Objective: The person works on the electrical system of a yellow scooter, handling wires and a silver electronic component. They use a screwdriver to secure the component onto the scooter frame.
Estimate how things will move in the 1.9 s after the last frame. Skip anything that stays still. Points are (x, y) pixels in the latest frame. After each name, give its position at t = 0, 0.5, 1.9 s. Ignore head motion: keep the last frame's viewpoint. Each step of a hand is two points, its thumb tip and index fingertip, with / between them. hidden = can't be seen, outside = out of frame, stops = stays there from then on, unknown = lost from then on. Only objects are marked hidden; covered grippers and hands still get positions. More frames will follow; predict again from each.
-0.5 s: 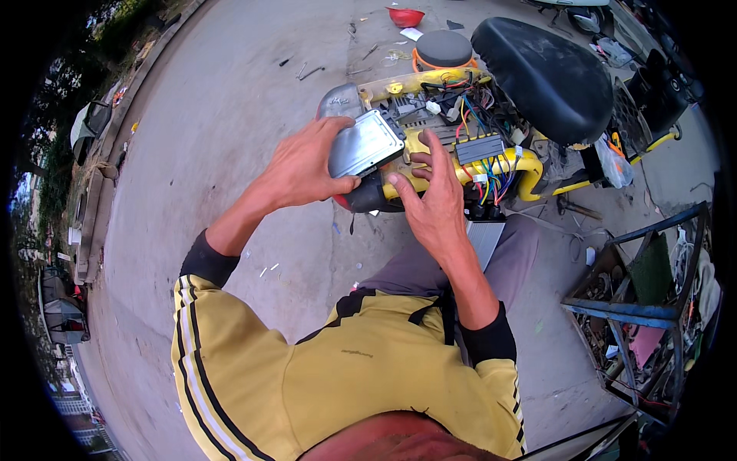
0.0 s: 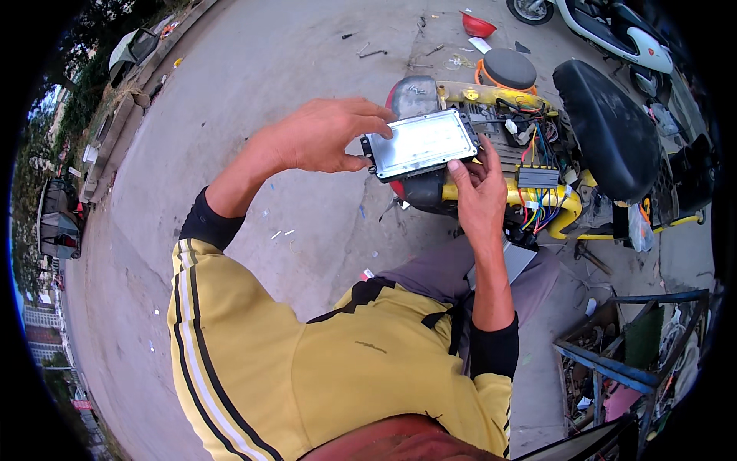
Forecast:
silver controller box with black ends: (420, 144) (423, 143) (396, 136)
gray metal controller with colored wires: (508, 260) (508, 260) (527, 241)
left hand: (360, 158)/(387, 131) (366, 172)/(383, 147) (464, 332)/(483, 330)
right hand: (453, 161)/(480, 136) (454, 160)/(481, 135) (506, 257)/(556, 235)

